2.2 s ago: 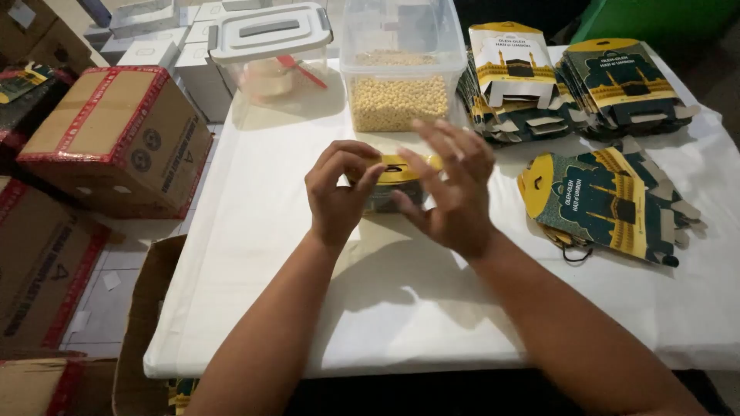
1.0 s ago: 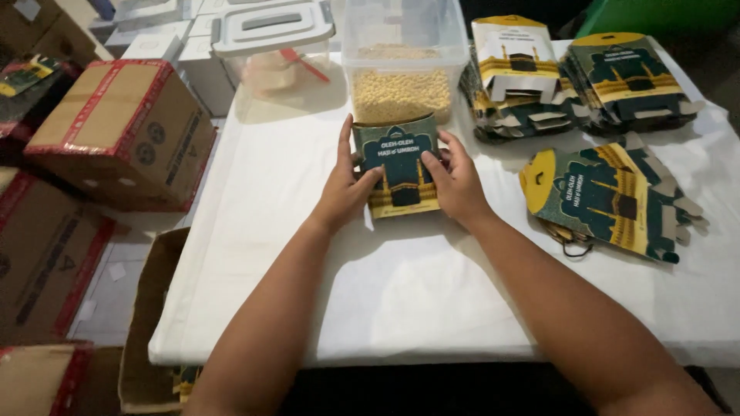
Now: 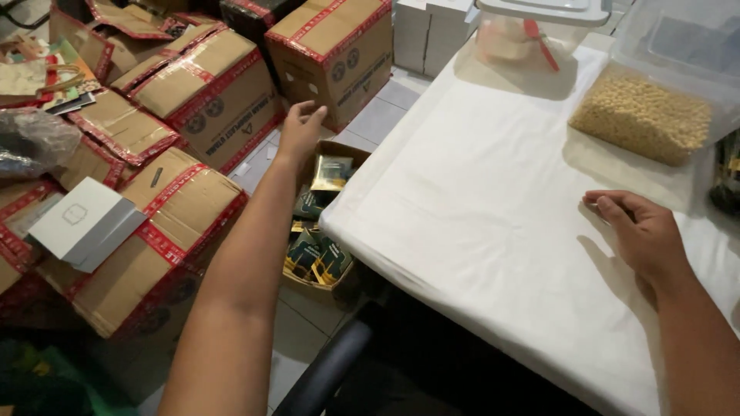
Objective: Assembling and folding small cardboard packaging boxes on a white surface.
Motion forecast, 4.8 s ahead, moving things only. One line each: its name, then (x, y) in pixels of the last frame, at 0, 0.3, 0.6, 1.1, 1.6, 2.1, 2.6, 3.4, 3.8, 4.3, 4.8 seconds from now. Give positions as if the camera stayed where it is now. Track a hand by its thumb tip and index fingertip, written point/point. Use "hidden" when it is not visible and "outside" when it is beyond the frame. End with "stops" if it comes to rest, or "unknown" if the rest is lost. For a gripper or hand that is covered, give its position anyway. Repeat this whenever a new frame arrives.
green and yellow packaging box: outside outside outside outside outside outside (632, 169) (677, 133) (702, 151) (697, 156) (695, 156)
left hand: (324, 107)/(316, 104) (463, 93)/(458, 76) (612, 195)/(610, 172) (595, 218)/(604, 192) (593, 218)/(606, 192) (591, 133)/(612, 174) (591, 165)/(602, 149) (629, 215)/(629, 114) (631, 208)/(625, 101) (619, 180)/(637, 156) (625, 179)/(636, 156)
right hand: (601, 199)/(589, 196) (605, 198)/(593, 197) (623, 186)/(618, 181) outside outside outside (728, 173)/outside (654, 181)/(643, 132) (684, 177)/outside (688, 181)/(697, 156) (660, 183)/(650, 163)

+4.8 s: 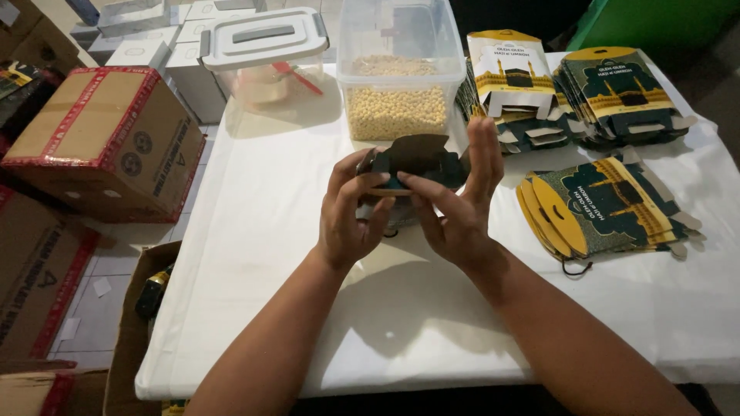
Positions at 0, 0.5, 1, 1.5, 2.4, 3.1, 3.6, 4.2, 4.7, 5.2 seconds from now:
green and yellow packaging box: (407, 178) (399, 179) (390, 177) (391, 179) (399, 179) (395, 175) (422, 174) (398, 177) stops
left hand: (389, 201)/(385, 178) (366, 188)/(372, 182) (370, 179)/(360, 149) (407, 225)/(407, 191) (401, 205)/(397, 198) (363, 187)/(333, 136) (418, 212)/(418, 188) (406, 212)/(414, 196) (403, 212)/(403, 205) (405, 209)/(400, 206)
right hand: (415, 191)/(400, 176) (425, 184)/(423, 165) (437, 193)/(442, 151) (413, 223)/(421, 189) (408, 205)/(423, 188) (426, 193)/(440, 174) (427, 191)/(424, 182) (423, 206)/(421, 201) (423, 209)/(426, 200) (412, 210)/(412, 204)

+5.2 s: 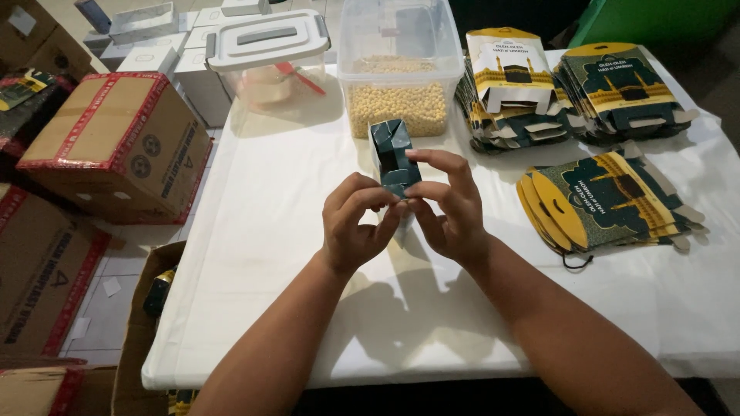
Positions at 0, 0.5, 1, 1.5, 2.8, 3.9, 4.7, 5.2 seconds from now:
green and yellow packaging box: (395, 166) (394, 155) (405, 163) (403, 164) (394, 170) (380, 162) (383, 164) (409, 194)
left hand: (403, 202)/(398, 199) (394, 181)/(364, 162) (387, 180)/(374, 178) (396, 187)/(392, 173) (397, 185)/(400, 174) (385, 172)/(376, 164) (371, 187)/(340, 139) (437, 239)/(410, 189)
right hand: (410, 202)/(409, 197) (401, 237)/(389, 178) (448, 174)/(437, 157) (393, 183)/(412, 175) (410, 179)/(404, 160) (404, 177)/(403, 155) (402, 218)/(404, 168) (446, 218)/(421, 172)

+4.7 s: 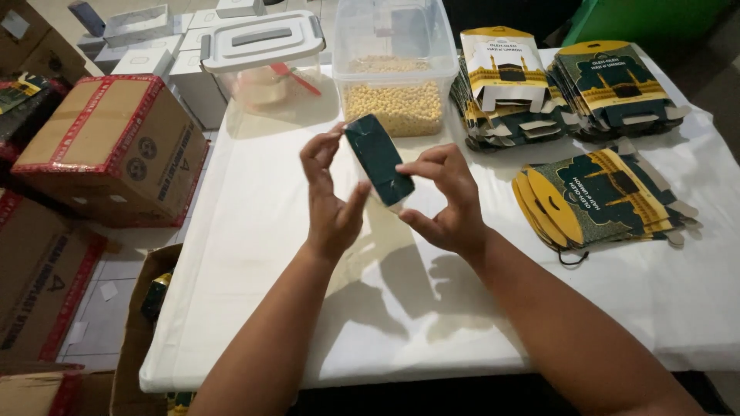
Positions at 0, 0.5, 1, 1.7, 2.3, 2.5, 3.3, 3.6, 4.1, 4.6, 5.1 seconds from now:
green and yellow packaging box: (379, 162) (405, 192) (398, 176) (394, 173) (398, 174) (394, 165) (400, 181) (396, 181) (400, 172) (393, 129) (401, 141)
left hand: (368, 185)/(335, 138) (434, 236)/(406, 187) (421, 206)/(389, 178) (426, 205)/(379, 171) (431, 209)/(386, 168) (431, 215)/(388, 154) (406, 218)/(378, 151) (404, 222)/(377, 180) (406, 203)/(382, 148) (347, 150)/(315, 121) (376, 164)/(312, 116)
right hand: (399, 216)/(400, 166) (442, 215)/(416, 170) (394, 193)/(416, 131) (409, 184)/(412, 133) (417, 181)/(417, 133) (412, 180)/(420, 131) (404, 220)/(426, 138) (393, 224)/(418, 180) (400, 193)/(421, 147) (429, 155)/(474, 111) (426, 151)/(451, 116)

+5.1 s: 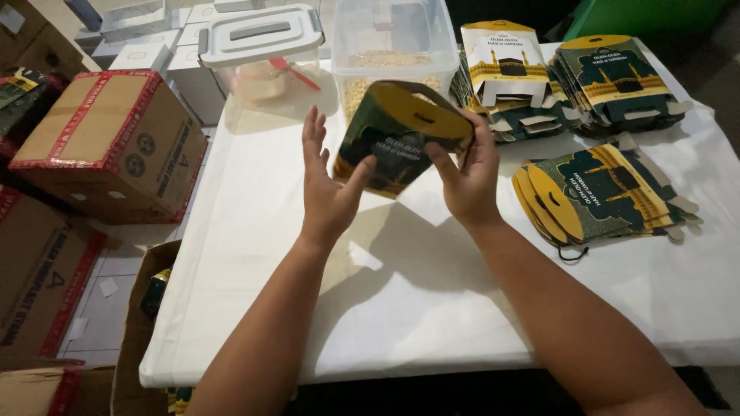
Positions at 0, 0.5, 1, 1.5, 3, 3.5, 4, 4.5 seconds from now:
green and yellow packaging box: (400, 136) (382, 161) (386, 168) (394, 172) (378, 176) stops
left hand: (375, 160)/(311, 111) (419, 204)/(331, 109) (382, 194)/(373, 122) (405, 196)/(361, 122) (338, 162)/(337, 126) (362, 168)/(347, 165) (365, 163)/(349, 178) (360, 154)/(347, 171)
right hand: (425, 146)/(451, 111) (425, 156)/(415, 138) (425, 160)/(420, 152) (438, 174)/(429, 141) (399, 176)/(417, 149) (401, 175)/(416, 161) (352, 198)/(368, 159) (400, 172)/(406, 154)

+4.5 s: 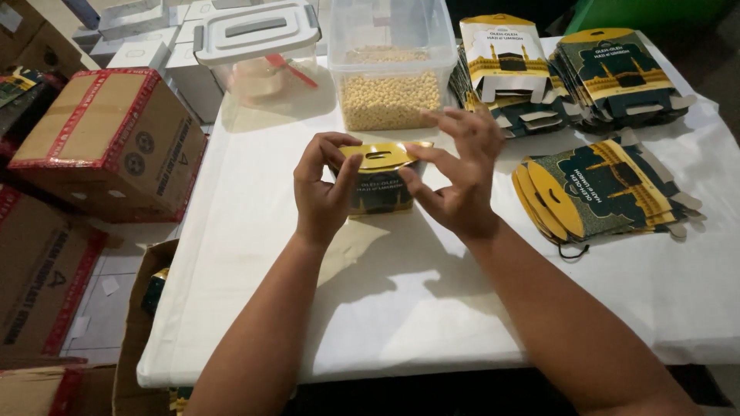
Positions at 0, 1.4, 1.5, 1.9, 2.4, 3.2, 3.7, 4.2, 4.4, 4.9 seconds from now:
green and yellow packaging box: (379, 178) (120, 221) (109, 252) (130, 323) hidden hidden hidden hidden hidden hidden
green and yellow packaging box: (602, 190) (602, 190) (602, 190) (602, 190) (602, 190) (623, 192) (624, 118) (379, 150) (386, 132) (388, 142)
left hand: (358, 152)/(345, 169) (99, 249)/(98, 239) (81, 280)/(84, 269) (86, 248)/(85, 231) (393, 163)/(386, 145) (408, 191)/(402, 172) (406, 189)/(402, 165) (364, 154)/(361, 142) (381, 153)/(368, 139) (429, 217)/(364, 108)
right hand: (399, 170)/(405, 151) (397, 176)/(390, 167) (397, 180)/(390, 169) (395, 184)/(389, 176) (436, 152)/(444, 149) (656, 241)/(637, 222) (640, 127)/(656, 116) (433, 146)/(441, 99) (435, 164)/(442, 130) (394, 221)/(369, 153)

